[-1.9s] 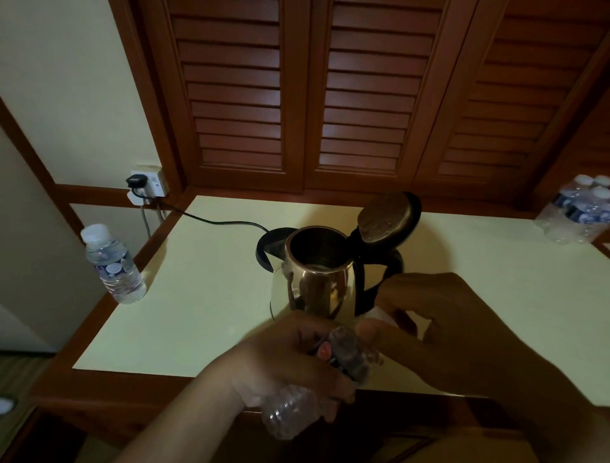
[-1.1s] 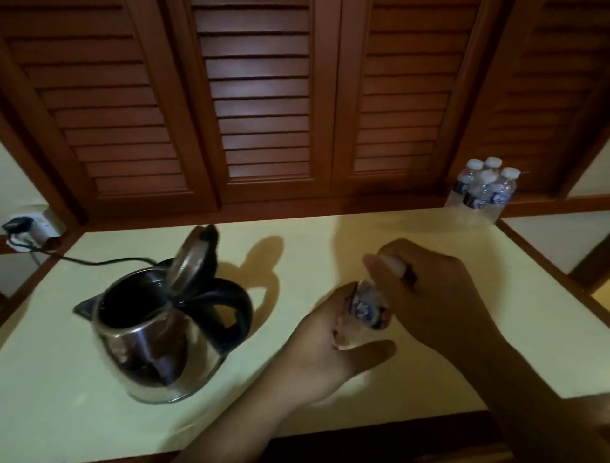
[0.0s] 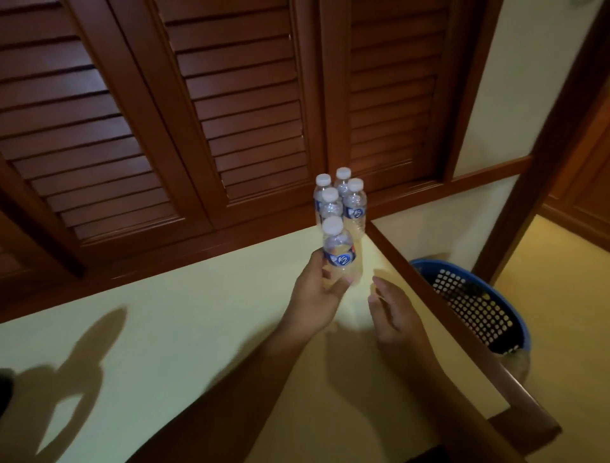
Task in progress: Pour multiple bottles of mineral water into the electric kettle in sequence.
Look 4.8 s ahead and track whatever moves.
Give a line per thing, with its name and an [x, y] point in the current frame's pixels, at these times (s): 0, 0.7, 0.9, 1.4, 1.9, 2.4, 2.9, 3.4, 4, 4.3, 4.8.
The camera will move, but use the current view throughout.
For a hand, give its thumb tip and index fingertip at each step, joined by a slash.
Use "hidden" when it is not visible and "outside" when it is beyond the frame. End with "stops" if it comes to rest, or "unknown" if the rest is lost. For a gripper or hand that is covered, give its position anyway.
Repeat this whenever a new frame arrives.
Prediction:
small water bottle with blue label: [339, 255] [366, 231] [364, 228] [357, 224] stops
left hand: [349, 275]/[337, 251] [374, 249]/[359, 234] [372, 248]/[356, 234] [278, 328]/[279, 316] outside outside outside outside unknown
right hand: [371, 298]/[372, 277] [394, 290]/[387, 274] [392, 290]/[384, 274] [312, 328]/[302, 312] outside unknown

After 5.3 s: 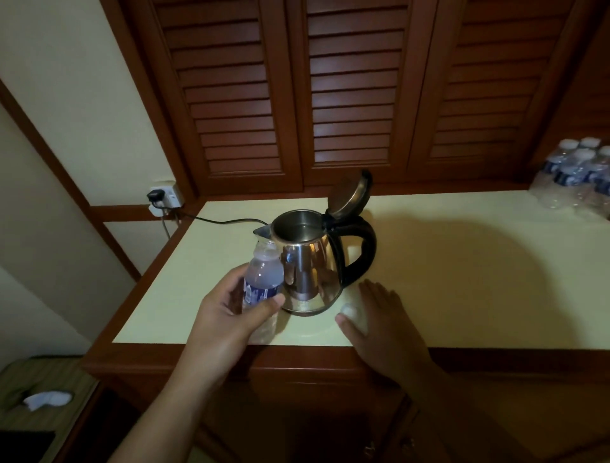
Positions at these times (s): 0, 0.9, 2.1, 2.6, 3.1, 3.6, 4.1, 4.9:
small water bottle with blue label: [261, 291] [241, 226] [258, 205] [261, 193] [257, 185] [244, 224] [280, 360] [278, 374]
white plastic bottle cap: [350, 314] [350, 314] [350, 314] [350, 314] [350, 314] [361, 310] [324, 328] [301, 325]
left hand: [279, 302]/[272, 267] [252, 236]/[248, 199] [253, 229]/[274, 195] [258, 224]/[281, 195] [241, 215]/[277, 187] [253, 238]/[241, 197] [294, 381]/[283, 327] [282, 390]/[295, 336]
right hand: [340, 316]/[361, 284] [335, 316]/[362, 279] [340, 317]/[349, 280] [348, 315]/[346, 304] [350, 315]/[349, 304] [354, 313]/[358, 300] [318, 344]/[316, 313] [318, 346]/[307, 303]

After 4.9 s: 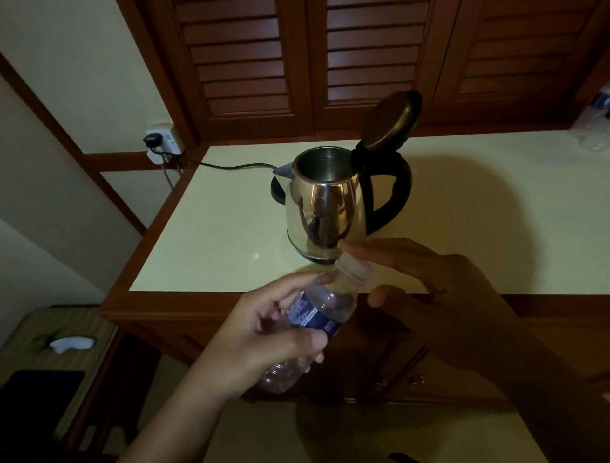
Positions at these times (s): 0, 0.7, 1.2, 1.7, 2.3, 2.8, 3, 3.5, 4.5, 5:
small water bottle with blue label: [313, 320] [311, 364] [354, 293] [451, 248] outside outside outside outside stops
white plastic bottle cap: [354, 267] [387, 267] [410, 267] [506, 229] outside outside outside outside stops
left hand: [323, 336]/[331, 281] [306, 362]/[325, 333] [365, 313]/[382, 282] [446, 285]/[430, 221] outside outside outside outside outside/[601, 118] outside

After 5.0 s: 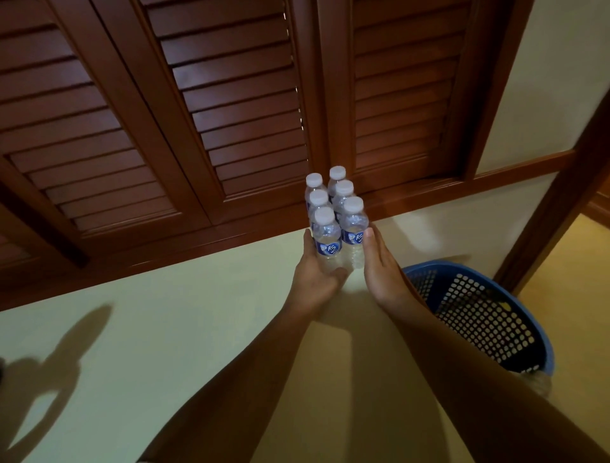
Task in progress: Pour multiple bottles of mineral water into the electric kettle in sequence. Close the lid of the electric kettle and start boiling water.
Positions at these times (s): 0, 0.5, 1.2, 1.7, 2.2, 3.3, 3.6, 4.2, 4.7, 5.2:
left hand: [345, 270]/[326, 229] [311, 318]/[273, 267] outside outside outside outside outside outside outside outside
right hand: [369, 226]/[362, 214] [340, 304]/[339, 279] outside outside outside outside outside outside outside outside

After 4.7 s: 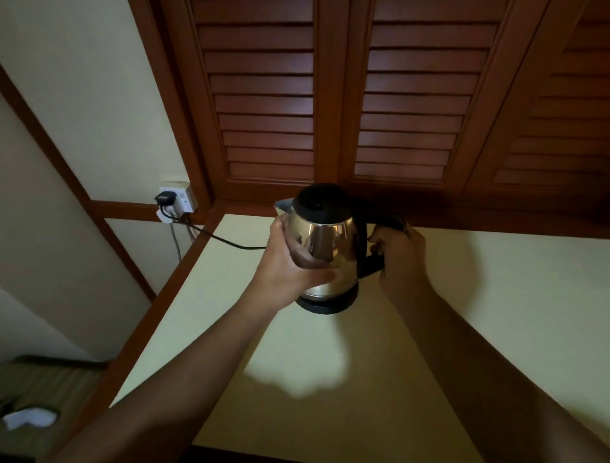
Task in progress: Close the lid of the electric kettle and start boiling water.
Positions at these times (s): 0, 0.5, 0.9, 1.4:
left hand: [341, 276]/[301, 213] [340, 271]/[310, 216] [341, 279]/[311, 223] [336, 286]/[312, 235]
right hand: [372, 241]/[376, 230] [379, 240]/[379, 234] stops

